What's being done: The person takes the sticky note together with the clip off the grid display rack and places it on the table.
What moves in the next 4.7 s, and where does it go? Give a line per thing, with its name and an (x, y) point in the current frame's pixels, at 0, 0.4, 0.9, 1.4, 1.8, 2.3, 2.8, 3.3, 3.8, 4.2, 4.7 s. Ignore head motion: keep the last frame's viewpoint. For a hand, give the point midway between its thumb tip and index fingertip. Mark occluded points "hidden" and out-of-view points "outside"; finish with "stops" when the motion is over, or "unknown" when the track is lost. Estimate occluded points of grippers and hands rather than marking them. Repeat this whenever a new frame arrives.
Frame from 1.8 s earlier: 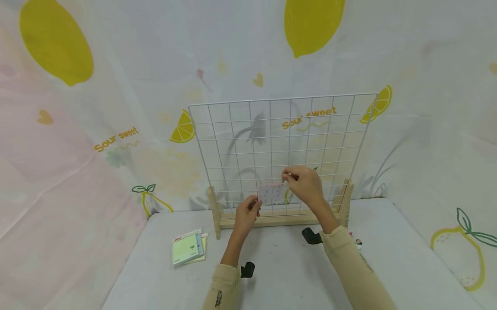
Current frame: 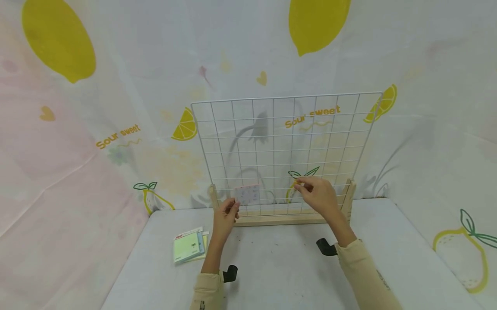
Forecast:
pale pink patterned sticky note: (248, 195) (243, 196) (236, 199) (232, 201) (229, 201) (220, 205) (211, 209) (200, 214) (193, 219) (188, 224) (186, 232)
small wooden clip: (296, 184) (298, 185) (301, 189) (303, 190) (306, 193) (313, 199) (319, 203) (327, 206) (336, 212) (340, 216) (346, 221)
left hand: (235, 203) (232, 206) (226, 209) (221, 211) (217, 212) (208, 216) (199, 220) (189, 226) (181, 232) (175, 238) (172, 244)
right hand: (292, 186) (294, 187) (296, 188) (298, 190) (301, 193) (308, 198) (316, 202) (324, 207) (332, 210) (337, 215) (344, 221)

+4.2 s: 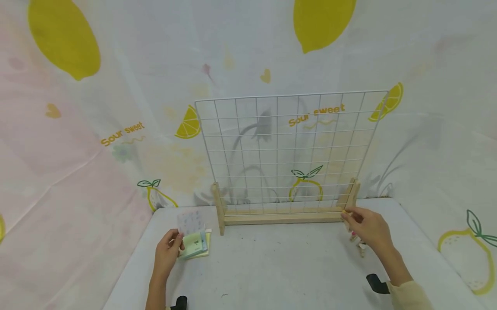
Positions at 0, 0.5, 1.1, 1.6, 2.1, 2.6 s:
pale pink patterned sticky note: (191, 222) (189, 230) (186, 238) (183, 243) stops
small wooden clip: (343, 215) (349, 221) (353, 230) (354, 236) (355, 239) (355, 241)
left hand: (178, 235) (176, 242) (172, 249) (170, 255) stops
right hand: (340, 214) (347, 220) (350, 230) (351, 236) (353, 239) (356, 241)

